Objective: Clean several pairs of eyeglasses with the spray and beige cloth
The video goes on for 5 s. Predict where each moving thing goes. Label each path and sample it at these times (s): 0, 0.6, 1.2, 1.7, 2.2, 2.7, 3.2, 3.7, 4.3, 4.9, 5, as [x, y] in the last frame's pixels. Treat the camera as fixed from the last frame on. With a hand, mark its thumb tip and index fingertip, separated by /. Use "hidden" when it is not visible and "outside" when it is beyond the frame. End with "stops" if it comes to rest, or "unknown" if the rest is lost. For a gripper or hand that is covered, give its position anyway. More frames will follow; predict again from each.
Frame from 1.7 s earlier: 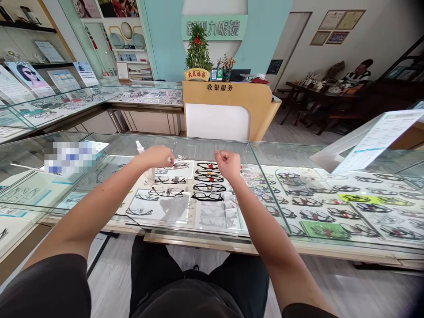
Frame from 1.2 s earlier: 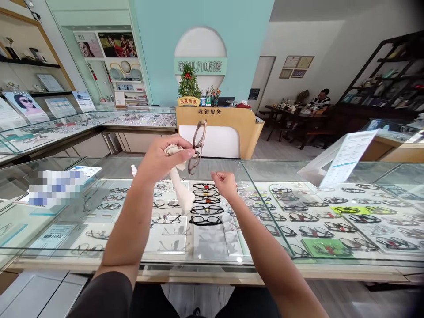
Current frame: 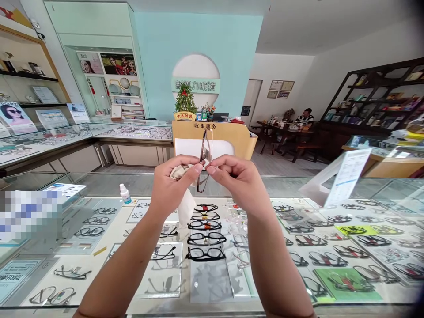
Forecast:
brown round eyeglasses: [204, 161] [202, 160] [204, 160] [194, 154] [185, 150] [199, 158] [212, 158] [214, 157] [220, 154] [219, 154] [207, 159]
beige cleaning cloth: [184, 194] [181, 196] [187, 196] [190, 195] [187, 194] [188, 211] hidden [94, 254] [100, 229] stops
small white spray bottle: [125, 194] [125, 194] [125, 194] [125, 194] [125, 194] [125, 194] [125, 194] [125, 194] [125, 194] [173, 164] [169, 168]
left hand: [205, 165]/[200, 165] [200, 162]/[198, 166] [205, 164]/[202, 168] [196, 157]/[191, 162] [187, 155]/[184, 159] [199, 163]/[197, 166] [144, 184]/[140, 174] [116, 212]/[110, 206] [137, 193]/[127, 188] [171, 142]/[178, 167] [157, 136]/[175, 173]
right hand: [205, 166]/[209, 173] [241, 148]/[240, 151] [219, 161]/[234, 135] [227, 167]/[221, 147] [216, 176]/[211, 157] [191, 180]/[189, 169] [206, 173]/[202, 164] [209, 172]/[201, 163] [216, 167]/[206, 162] [216, 161]/[209, 164] [207, 165]/[200, 169]

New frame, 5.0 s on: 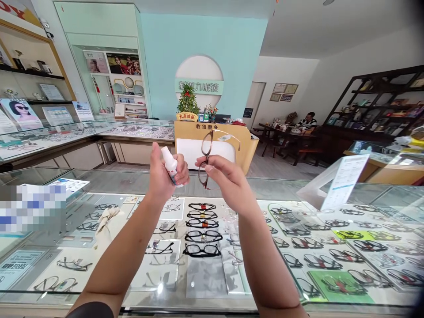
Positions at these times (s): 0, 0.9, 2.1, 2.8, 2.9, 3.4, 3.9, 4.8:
brown round eyeglasses: [206, 159] [194, 159] [202, 155] [204, 155] [206, 154] [201, 158] [211, 184] [203, 202]
beige cleaning cloth: [107, 221] [107, 221] [107, 221] [103, 227] [103, 228] [100, 232] [98, 251] [181, 208]
small white spray bottle: [171, 165] [167, 159] [150, 180] [150, 184] stops
left hand: [160, 136]/[176, 171] [173, 144]/[173, 173] [156, 184]/[153, 179] [151, 185]/[147, 176] [149, 181]/[145, 171] [119, 216]/[114, 213] [142, 191]/[140, 187] [188, 189]/[182, 190]
right hand: [205, 164]/[199, 168] [196, 159]/[186, 161] [205, 154]/[195, 155] [208, 154]/[197, 155] [209, 153]/[198, 154] [204, 159]/[193, 161] [212, 188]/[201, 188] [204, 204]/[196, 205]

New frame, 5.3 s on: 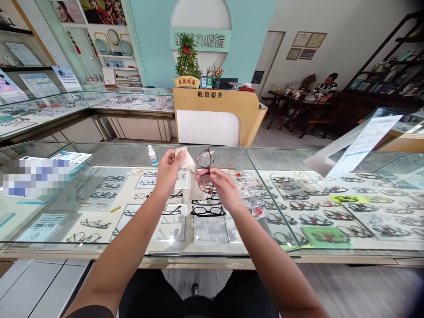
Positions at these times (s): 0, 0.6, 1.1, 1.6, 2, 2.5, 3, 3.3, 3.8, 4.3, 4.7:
brown round eyeglasses: [207, 170] [205, 170] [204, 171] [203, 174] [203, 174] [217, 164] [239, 161] [246, 161] [234, 167] [226, 166] [214, 171]
beige cleaning cloth: [186, 161] [190, 161] [196, 161] [202, 164] [201, 164] [191, 159] [198, 166] [205, 191] [210, 197] [203, 192] [196, 186]
left hand: [186, 150]/[179, 159] [188, 153]/[180, 161] [192, 159]/[190, 165] [202, 162]/[192, 159] [202, 162]/[196, 167] [175, 145]/[187, 154] [176, 147]/[199, 161] [195, 161]/[209, 178] [211, 181]/[214, 168] [196, 162]/[193, 169] [188, 160]/[187, 156]
right hand: [208, 173]/[200, 176] [206, 172]/[199, 176] [204, 173]/[199, 179] [201, 176]/[197, 183] [202, 176]/[198, 183] [219, 166]/[212, 169] [243, 159]/[233, 163] [251, 161]/[238, 168] [240, 169]/[228, 175] [231, 166]/[219, 171] [218, 171]/[211, 181]

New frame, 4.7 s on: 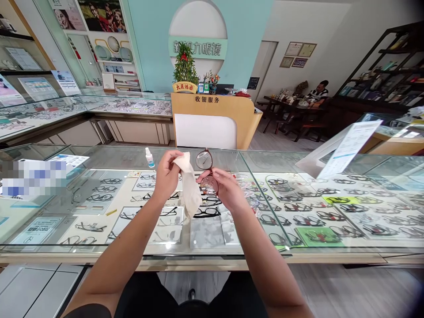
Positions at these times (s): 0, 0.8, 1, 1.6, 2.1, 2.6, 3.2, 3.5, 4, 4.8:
brown round eyeglasses: [207, 171] [200, 173] [199, 174] [198, 175] [198, 176] [198, 177] [198, 176] [199, 176] [198, 178] [197, 179]
beige cleaning cloth: [189, 184] [189, 183] [189, 183] [192, 180] [192, 176] [192, 177] [192, 179] [192, 179] [189, 177] [188, 185]
left hand: [184, 161]/[183, 157] [189, 159]/[183, 157] [190, 159]/[181, 165] [197, 165]/[192, 173] [201, 168]/[194, 168] [202, 172]/[199, 172] [199, 170]/[198, 171] [202, 174]/[196, 177] [203, 168]/[199, 173] [194, 160]/[197, 174]
right hand: [211, 171]/[205, 181] [200, 173]/[195, 181] [199, 174]/[194, 182] [196, 176]/[194, 185] [197, 176]/[191, 186] [197, 177]/[191, 187] [197, 176]/[192, 187] [199, 175]/[193, 187] [196, 179]/[190, 192] [196, 177]/[192, 193]

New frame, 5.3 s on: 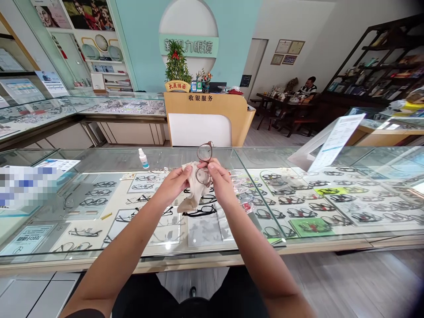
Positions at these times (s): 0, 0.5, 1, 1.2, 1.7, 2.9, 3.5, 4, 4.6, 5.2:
brown round eyeglasses: [205, 163] [197, 166] [196, 166] [201, 164] [202, 164] [201, 166] [216, 157] [210, 164] [203, 180] [199, 143]
beige cleaning cloth: [192, 188] [192, 192] [192, 191] [194, 190] [195, 189] [189, 188] [181, 184] [181, 191] [176, 181] [156, 146]
left hand: [193, 165]/[196, 174] [199, 170]/[194, 183] [208, 187]/[199, 184] [209, 187]/[201, 182] [210, 184]/[201, 181] [203, 171]/[198, 176] [178, 155]/[184, 161] [185, 157]/[186, 166] [203, 185]/[194, 159] [198, 155]/[167, 126]
right hand: [208, 163]/[198, 170] [199, 169]/[190, 177] [198, 168]/[191, 173] [203, 165]/[193, 169] [203, 165]/[194, 167] [201, 166]/[186, 166] [219, 159]/[207, 158] [213, 162]/[203, 172] [205, 173]/[204, 192] [238, 141]/[217, 135]

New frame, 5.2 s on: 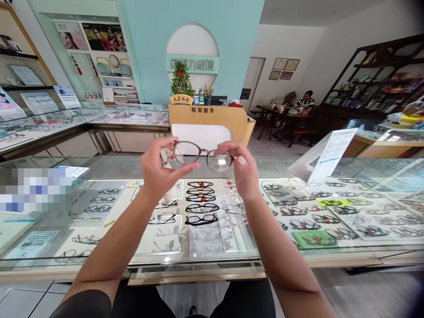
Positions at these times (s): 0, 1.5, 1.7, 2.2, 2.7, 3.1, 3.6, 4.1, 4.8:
brown round eyeglasses: [203, 155] [197, 125] stops
beige cleaning cloth: [165, 157] [163, 136] [164, 136] stops
left hand: [201, 165]/[175, 140] [187, 133]/[167, 116] [189, 133]/[169, 118] [187, 132]/[168, 117] [187, 132]/[169, 119] stops
right hand: [236, 155]/[218, 149] [207, 134]/[214, 120] [209, 134]/[214, 118] [208, 133]/[212, 119] [209, 134]/[212, 119] [211, 134]/[215, 117] [211, 135]/[215, 118] [210, 134]/[213, 120] [210, 135]/[213, 121]

